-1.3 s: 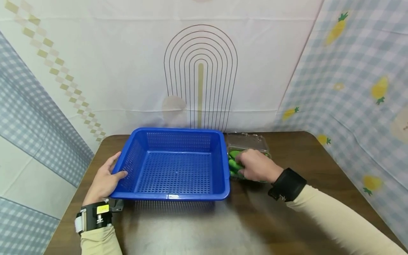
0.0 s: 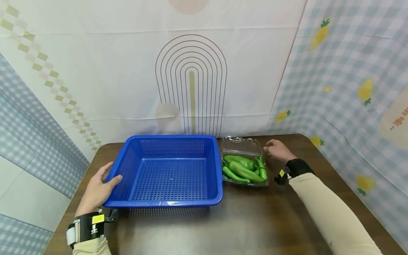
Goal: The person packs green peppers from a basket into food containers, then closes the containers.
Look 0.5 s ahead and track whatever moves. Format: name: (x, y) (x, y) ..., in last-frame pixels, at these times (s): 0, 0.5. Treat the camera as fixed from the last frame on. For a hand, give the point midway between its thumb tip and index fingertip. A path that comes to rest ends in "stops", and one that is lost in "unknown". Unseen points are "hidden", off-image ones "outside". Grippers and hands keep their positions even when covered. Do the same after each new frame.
left hand: (117, 167) (116, 155)

